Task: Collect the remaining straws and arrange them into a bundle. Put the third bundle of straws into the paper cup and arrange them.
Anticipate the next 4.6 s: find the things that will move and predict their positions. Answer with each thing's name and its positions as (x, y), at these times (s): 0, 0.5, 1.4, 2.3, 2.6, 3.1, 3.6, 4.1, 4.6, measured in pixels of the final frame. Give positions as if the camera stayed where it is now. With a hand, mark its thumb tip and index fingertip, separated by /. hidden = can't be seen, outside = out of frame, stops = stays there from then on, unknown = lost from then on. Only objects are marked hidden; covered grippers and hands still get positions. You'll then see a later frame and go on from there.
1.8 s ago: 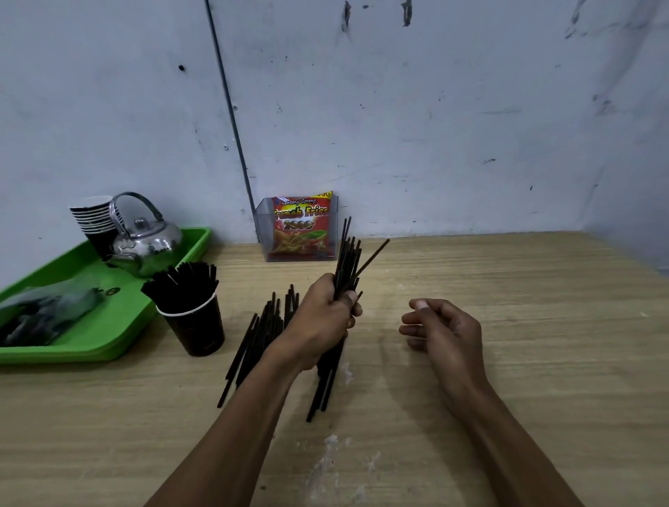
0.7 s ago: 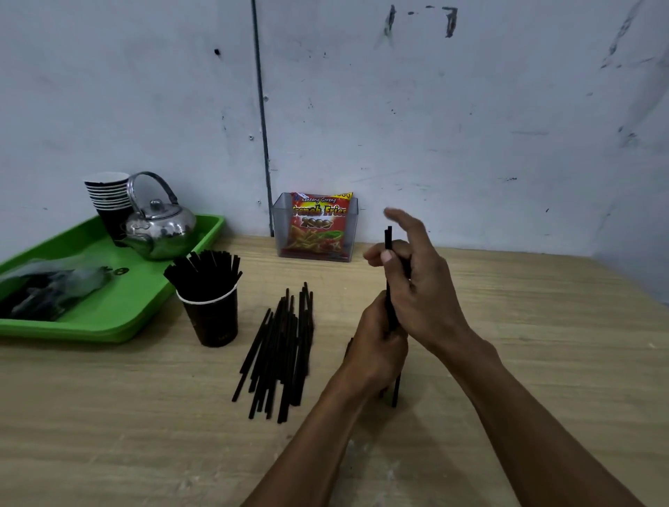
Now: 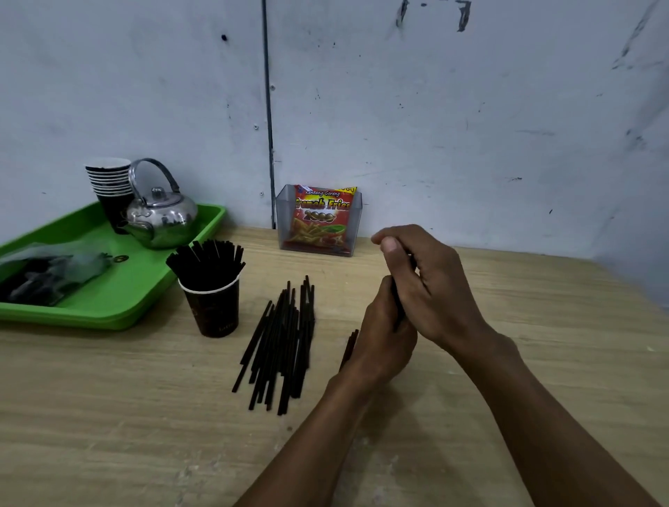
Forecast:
bundle of black straws: (398, 303) (403, 302) (396, 308) (401, 313) (403, 307) (205, 229) (124, 188) (204, 218) (196, 232)
left hand: (414, 297)/(416, 277) (420, 295)/(417, 284) (432, 301)/(417, 329) (420, 320)/(413, 343) (428, 310)/(415, 341) (240, 196)/(259, 241) (153, 155)/(160, 185) (238, 202)/(230, 244) (235, 232)/(225, 255)
right hand: (389, 240)/(374, 235) (413, 267)/(407, 229) (468, 293)/(432, 295) (393, 320)/(394, 270) (411, 312)/(413, 265) (334, 319)/(340, 281) (187, 317)/(256, 231) (183, 309)/(240, 238) (185, 315)/(226, 238)

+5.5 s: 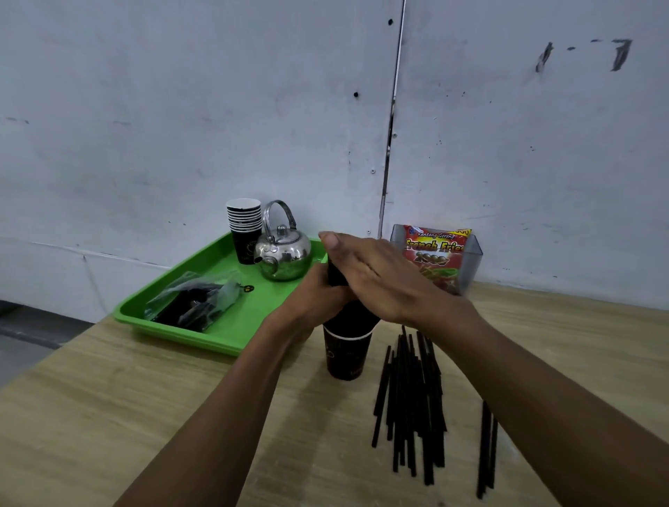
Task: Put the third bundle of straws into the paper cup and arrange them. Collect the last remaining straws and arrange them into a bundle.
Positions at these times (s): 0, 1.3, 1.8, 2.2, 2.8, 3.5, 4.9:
bundle of black straws: (340, 284) (343, 297) (343, 300) hidden hidden hidden hidden
single black straw: hidden hidden hidden (395, 271) (386, 247) hidden hidden
left hand: (361, 285)/(366, 279) (349, 258)/(363, 288) (343, 251)/(362, 274) (340, 268)/(351, 261) (340, 258)/(354, 268) (352, 297)/(355, 279) (380, 232)/(385, 229)
right hand: (324, 233)/(311, 254) (399, 240)/(375, 258) (368, 326)/(359, 316) (391, 281)/(384, 269) (368, 270)/(383, 182) (373, 242)/(359, 244) (454, 317)/(447, 297)

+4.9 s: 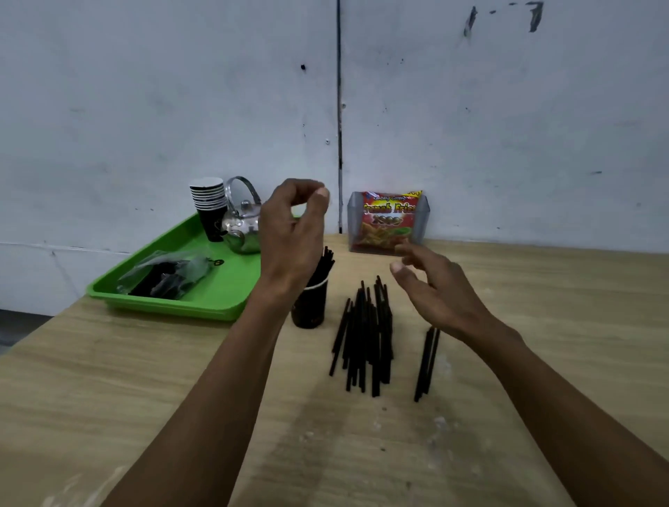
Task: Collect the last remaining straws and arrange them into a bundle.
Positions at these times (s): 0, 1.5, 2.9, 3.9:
bunch of black straws: (366, 335) (391, 339) (426, 342) (475, 318)
left hand: (319, 191)/(325, 188) (357, 322)/(370, 298) (350, 312)/(356, 298) (404, 288)/(418, 280)
right hand: (394, 262)/(391, 248) (398, 303)/(413, 321) (421, 336)/(419, 325) (450, 313)/(441, 309)

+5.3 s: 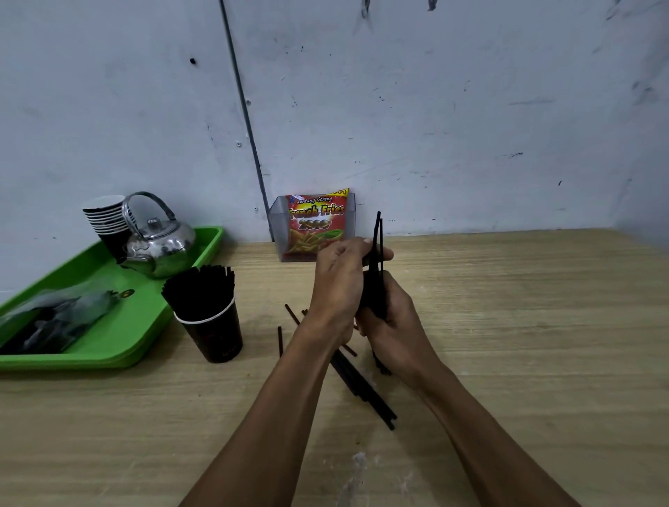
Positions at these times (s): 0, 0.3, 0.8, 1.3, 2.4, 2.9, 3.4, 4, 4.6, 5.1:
bunch of black straws: (374, 293) (385, 294) (401, 290) (424, 300) (403, 295) (390, 321) (363, 334) (365, 334) (367, 332) (355, 359)
few loose black straws: (358, 384) (358, 384) (358, 384) (358, 384) (358, 384) (358, 384) (351, 377) (348, 365) (349, 377) (349, 385)
left hand: (367, 237)/(398, 252) (370, 243)/(393, 255) (362, 223)/(390, 237) (436, 254)/(438, 242) (319, 295)/(325, 290) (285, 336)/(279, 333) (317, 337)/(328, 326) (315, 300)/(326, 297) (321, 336)/(326, 338) (307, 338)/(318, 324)
right hand: (353, 298)/(348, 286) (352, 290)/(354, 282) (368, 279)/(371, 295) (389, 287)/(381, 301) (373, 285)/(384, 310) (387, 321)/(395, 318) (362, 345)/(363, 343) (365, 342)/(364, 345) (359, 340)/(355, 344) (328, 335)/(352, 330)

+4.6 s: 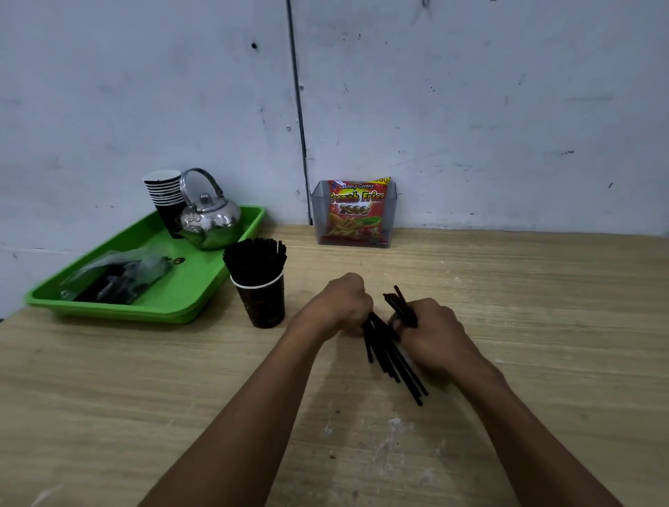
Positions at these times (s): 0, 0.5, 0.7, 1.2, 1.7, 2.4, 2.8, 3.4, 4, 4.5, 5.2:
bunch of black straws: (403, 313) (390, 337) (387, 337) (392, 342) (367, 321) (425, 303) (446, 270) (444, 263) (418, 294) (422, 299) (444, 287)
left hand: (359, 313)/(363, 315) (347, 313)/(358, 301) (319, 323)/(329, 304) (310, 322)/(321, 307) (311, 320)/(325, 311) (307, 324)/(325, 312) (311, 321)/(329, 311) (398, 340)/(376, 284) (372, 326)/(365, 287) (439, 229)/(441, 217) (383, 227)/(408, 239)
right hand: (395, 319)/(390, 323) (365, 312)/(388, 310) (349, 329)/(385, 308) (380, 321)/(380, 308) (381, 334)/(378, 323) (410, 284)/(414, 287) (429, 249)/(427, 256) (417, 242)/(423, 250) (381, 281)/(401, 296) (395, 298)/(405, 321) (420, 266)/(417, 299)

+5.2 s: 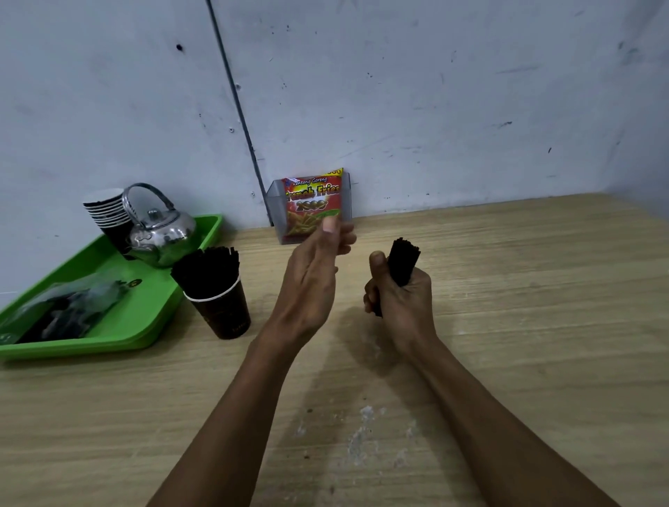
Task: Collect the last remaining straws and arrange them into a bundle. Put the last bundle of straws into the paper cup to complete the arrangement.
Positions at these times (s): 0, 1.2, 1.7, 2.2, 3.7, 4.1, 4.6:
bunch of black straws: (398, 270) (351, 271) (233, 197) (191, 201) (205, 251) hidden hidden
left hand: (326, 219)/(358, 228) (209, 270)/(205, 261) (242, 313)/(177, 257) (236, 299)/(197, 262) (238, 301)/(201, 266) (237, 301)/(203, 267) (236, 299)/(195, 260)
right hand: (372, 252)/(376, 286) (315, 261)/(339, 295) (191, 172)/(206, 210) (133, 183)/(178, 219) (190, 220)/(178, 241) (141, 158)/(163, 200) (132, 247)/(171, 241)

